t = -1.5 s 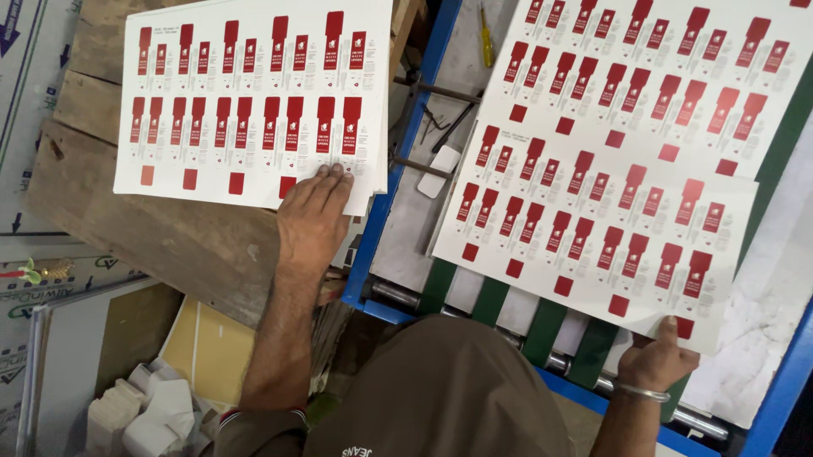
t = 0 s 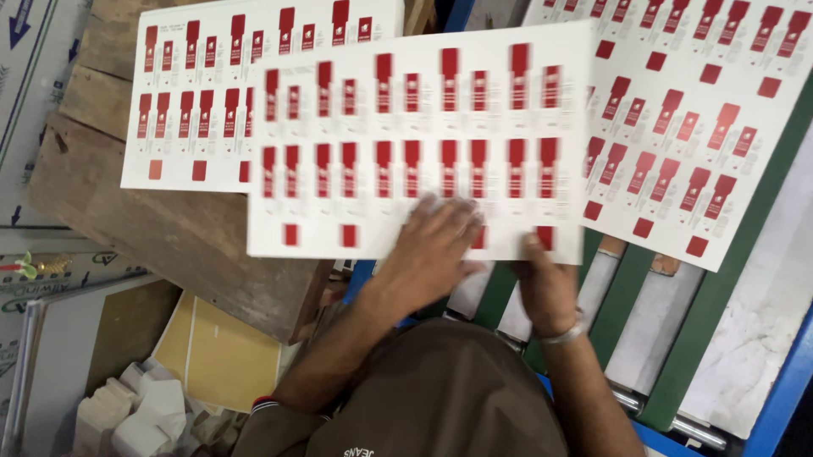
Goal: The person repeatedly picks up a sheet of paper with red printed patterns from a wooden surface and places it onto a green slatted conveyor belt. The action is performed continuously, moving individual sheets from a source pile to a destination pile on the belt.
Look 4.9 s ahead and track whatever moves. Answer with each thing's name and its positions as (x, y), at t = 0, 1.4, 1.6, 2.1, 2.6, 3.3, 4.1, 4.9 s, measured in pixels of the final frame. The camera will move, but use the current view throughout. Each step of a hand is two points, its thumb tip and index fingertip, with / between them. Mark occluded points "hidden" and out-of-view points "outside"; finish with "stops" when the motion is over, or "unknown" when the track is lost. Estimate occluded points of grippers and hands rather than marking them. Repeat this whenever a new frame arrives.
white sheet with red print: (419, 150) (599, 220) (581, 211) (542, 274) stops
white sheet with red print: (222, 89) (222, 89) (223, 105) (158, 125) (403, 152) (629, 224) (599, 209) (688, 76)
white sheet with red print: hidden hidden hidden hidden (256, 93) (256, 93) (277, 108) (282, 127)
left hand: (480, 267)/(477, 216) (348, 198)/(353, 168) (350, 197)/(351, 168) (326, 204)/(324, 167) (495, 291)/(503, 241) (355, 199)/(352, 173) (360, 202)/(359, 177) (355, 221)/(353, 180)
right hand: (529, 237)/(533, 210) (675, 298)/(685, 281) (672, 305)/(664, 292) (620, 334)/(612, 323) (523, 261)/(524, 228) (688, 307)/(701, 298) (667, 294)/(675, 281) (646, 289)/(642, 280)

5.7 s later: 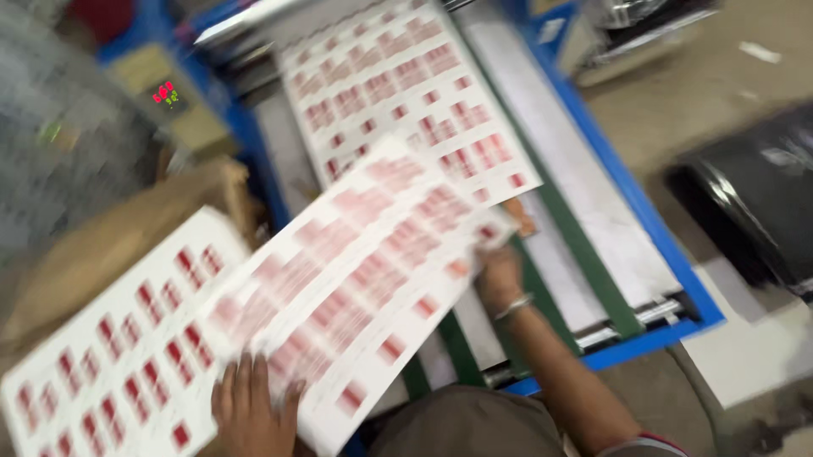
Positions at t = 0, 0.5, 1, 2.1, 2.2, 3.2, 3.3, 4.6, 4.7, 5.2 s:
white sheet with red print: (356, 286) (439, 250) (405, 255) (373, 224) (368, 220) (187, 266) stops
white sheet with red print: (114, 355) (114, 355) (92, 412) (91, 422) (90, 423) (434, 223) (439, 231) (375, 233) stops
white sheet with red print: hidden hidden hidden hidden hidden (91, 406) (91, 406) (192, 383) (219, 357) (419, 249)
left hand: (298, 385)/(260, 359) (249, 399)/(242, 373) (242, 411)/(228, 388) (241, 435)/(208, 407) (233, 441)/(207, 409) (244, 409)/(223, 390) (244, 409)/(225, 392) (365, 371)/(331, 341) (347, 376)/(310, 347) (235, 410)/(214, 393)
right hand: (478, 257)/(472, 238) (543, 263)/(544, 238) (515, 255)/(513, 234) (418, 267)/(418, 237) (416, 264)/(416, 235) (510, 240)/(509, 219) (515, 249)/(514, 229) (370, 336)/(357, 312) (386, 308)/(378, 279) (534, 240)/(534, 223)

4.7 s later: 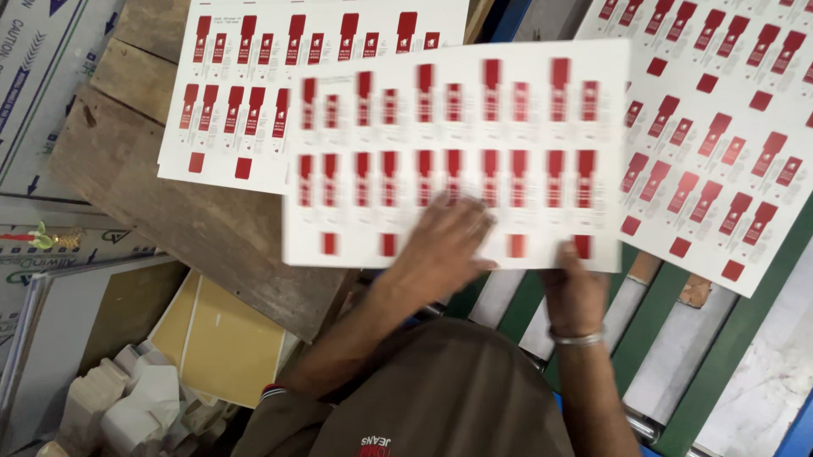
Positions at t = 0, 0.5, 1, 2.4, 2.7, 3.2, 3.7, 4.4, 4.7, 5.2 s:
white sheet with red print: (451, 155) (659, 232) (627, 253) (714, 76) stops
white sheet with red print: (254, 83) (254, 83) (321, 103) (494, 134) (620, 175) (655, 242) (651, 235) (703, 144) stops
white sheet with red print: hidden hidden hidden (252, 99) (252, 99) (318, 97) (320, 104) (332, 111) (429, 174) (660, 250)
left hand: (492, 265)/(485, 214) (391, 201)/(391, 174) (387, 200)/(391, 175) (504, 271)/(508, 228) (425, 218)/(409, 172) (398, 198)/(396, 170) (395, 197)/(392, 171) (412, 198)/(422, 165) (510, 269)/(510, 222) (397, 183)/(402, 158)
right hand: (566, 246)/(579, 216) (738, 326)/(757, 313) (691, 350)/(710, 338) (533, 254)/(534, 229) (671, 280)/(695, 263) (691, 349)/(705, 343) (684, 334)/(691, 325) (617, 291)/(610, 274) (564, 254)/(566, 225) (721, 335)/(739, 319)

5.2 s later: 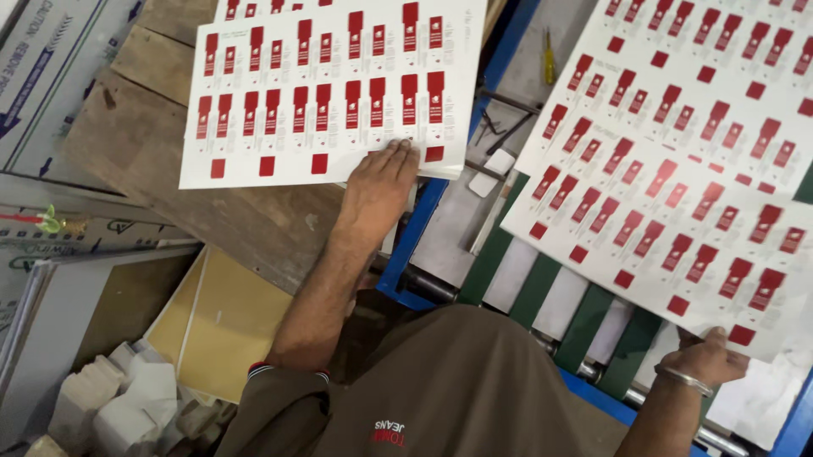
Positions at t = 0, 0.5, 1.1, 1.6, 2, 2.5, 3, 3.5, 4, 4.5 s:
white sheet with red print: (663, 228) (637, 257) (723, 124) stops
white sheet with red print: (324, 91) (328, 94) (330, 97) (484, 144) (653, 238) (664, 254) (650, 254) (667, 232) (762, 90) (762, 90)
white sheet with red print: hidden hidden hidden (265, 70) (265, 70) (346, 80) (344, 81) (344, 90) (339, 95) (473, 141)
left hand: (404, 174)/(410, 149) (416, 173)/(404, 147) (391, 174)/(397, 147) (523, 262)/(526, 217) (442, 178)/(429, 129) (420, 173)/(430, 152) (405, 177)/(410, 153) (405, 182)/(407, 159) (372, 193)/(383, 161) (510, 261)/(513, 220)
right hand: (714, 327)/(732, 311) (676, 355)/(686, 346) (673, 338)/(666, 332) (565, 240)/(579, 212) (722, 324)/(742, 313) (693, 346)/(720, 333) (666, 350)/(684, 339) (675, 324)/(681, 310) (636, 310)/(633, 304) (533, 246)/(532, 225)

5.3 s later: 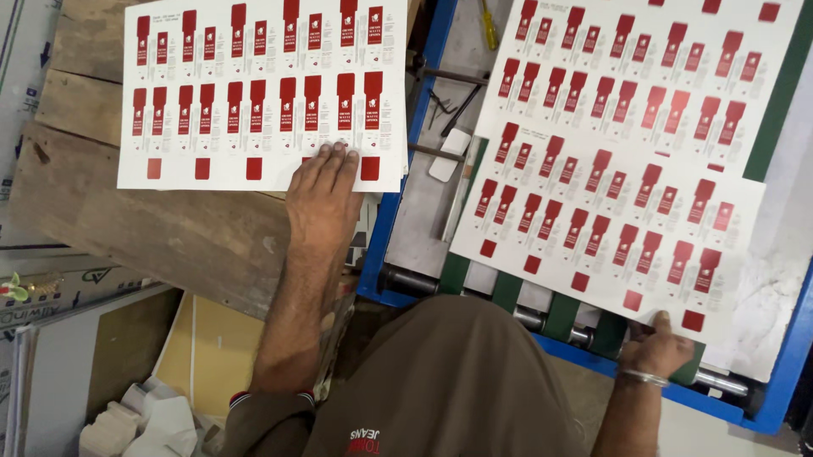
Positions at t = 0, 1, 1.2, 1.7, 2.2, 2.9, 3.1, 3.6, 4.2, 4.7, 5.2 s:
white sheet with red print: (603, 228) (598, 185) (624, 53) stops
white sheet with red print: (260, 89) (263, 93) (264, 93) (360, 113) (568, 149) (587, 212) (587, 205) (620, 148) stops
white sheet with red print: hidden hidden hidden (259, 93) (259, 93) (259, 93) (259, 93) (264, 93) (251, 104) (249, 112) (362, 142)
left hand: (360, 178)/(351, 153) (359, 181)/(350, 160) (355, 190)/(349, 161) (433, 214)/(440, 179) (388, 200)/(361, 152) (356, 180)/(350, 160) (356, 181)/(350, 162) (354, 189)/(351, 162) (352, 199)/(345, 169) (326, 205)/(318, 168) (441, 240)/(445, 201)
right hand: (662, 314)/(678, 301) (666, 264)/(666, 251) (672, 273)/(660, 268) (527, 246)/(518, 221) (655, 239)/(677, 215) (651, 295)/(661, 283) (651, 287)/(664, 275) (670, 277)/(652, 274) (655, 276)/(647, 271) (619, 260)/(613, 254) (483, 244)/(472, 218)

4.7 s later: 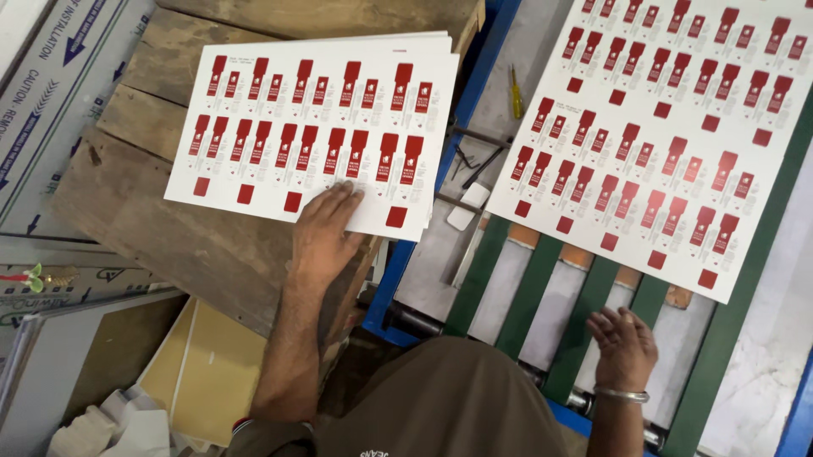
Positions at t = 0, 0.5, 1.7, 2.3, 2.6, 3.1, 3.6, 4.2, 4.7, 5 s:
white sheet with red print: (311, 137) (412, 173) (621, 221) (627, 195) (674, 90) stops
white sheet with red print: hidden (228, 123) (318, 130) (314, 134) (317, 133) (412, 162) (632, 215) (612, 233) (617, 209) (625, 194)
white sheet with red print: hidden hidden hidden hidden hidden (257, 120) (257, 120) (323, 125) stops
left hand: (361, 227)/(360, 192) (463, 271)/(472, 236) (383, 214)/(376, 197) (379, 224)/(376, 197) (377, 228)/(375, 199) (472, 265)/(478, 233) (394, 218)/(388, 181) (384, 211)/(387, 191) (386, 220)/(388, 190) (384, 220)/(387, 191)
right hand: (628, 315)/(622, 310) (502, 281)/(493, 256) (674, 308)/(682, 294) (671, 292)/(669, 286) (677, 277)/(673, 275) (518, 264)/(511, 239) (681, 303)/(689, 294) (677, 315)/(680, 302) (678, 301)/(672, 297) (675, 279)/(669, 278)

